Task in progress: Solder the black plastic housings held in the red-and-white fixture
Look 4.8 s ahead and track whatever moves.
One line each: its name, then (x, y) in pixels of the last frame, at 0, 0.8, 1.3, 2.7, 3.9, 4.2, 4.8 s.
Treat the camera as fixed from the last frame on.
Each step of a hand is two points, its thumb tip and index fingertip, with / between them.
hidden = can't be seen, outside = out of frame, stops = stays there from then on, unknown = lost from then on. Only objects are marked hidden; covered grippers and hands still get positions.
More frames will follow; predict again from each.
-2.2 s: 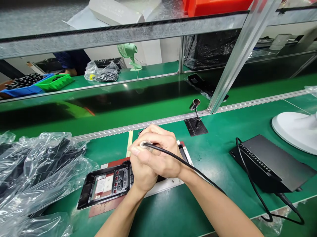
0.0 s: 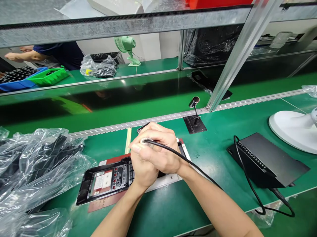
yellow-handled corded soldering iron: (144, 145) (145, 145) (145, 145) (142, 159) (150, 162) stops
left hand: (162, 141)/(161, 147) (163, 141)/(158, 150) (163, 142)/(158, 148) (145, 167)/(140, 157) (136, 172)/(140, 171) (136, 172)/(141, 171) (137, 173)/(141, 174)
right hand: (132, 148)/(131, 149) (132, 148)/(131, 149) (132, 148)/(132, 150) (144, 144)/(135, 150) (161, 144)/(150, 163) (156, 145)/(148, 164) (158, 143)/(149, 162)

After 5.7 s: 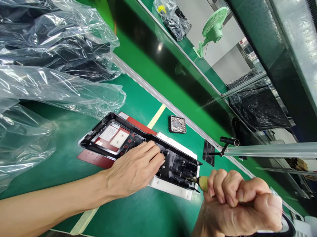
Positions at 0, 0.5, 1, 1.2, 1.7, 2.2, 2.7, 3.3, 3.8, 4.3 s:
right hand: (265, 193)/(243, 204) (260, 192)/(244, 205) (263, 195)/(244, 205) stops

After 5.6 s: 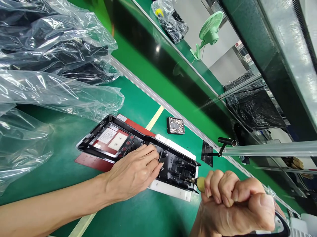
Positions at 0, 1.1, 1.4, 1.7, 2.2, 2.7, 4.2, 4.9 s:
yellow-handled corded soldering iron: (214, 187) (215, 188) (215, 189) (215, 190) (216, 190) (218, 191) (217, 170) (218, 169)
right hand: (256, 193)/(240, 202) (262, 192)/(240, 203) (261, 191)/(239, 201) (258, 190)/(239, 203) (260, 194)/(240, 204) (264, 199)/(245, 210) (248, 161)/(240, 175) (253, 159)/(239, 174)

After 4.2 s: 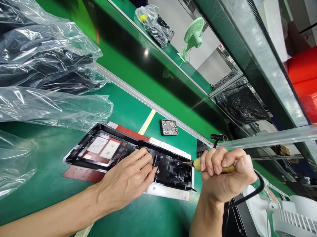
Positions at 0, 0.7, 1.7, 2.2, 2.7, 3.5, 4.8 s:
yellow-handled corded soldering iron: (209, 166) (209, 165) (218, 164) (220, 164) (232, 167) (232, 162) (228, 158)
left hand: (153, 167)/(150, 174) (153, 167)/(150, 174) (153, 167)/(152, 176) (186, 160)/(183, 153) unknown
right hand: (234, 153)/(228, 168) (238, 151)/(227, 166) (236, 146)/(220, 160) (233, 147)/(216, 150) (242, 152)/(225, 139) (237, 149)/(225, 141) (238, 146)/(220, 160)

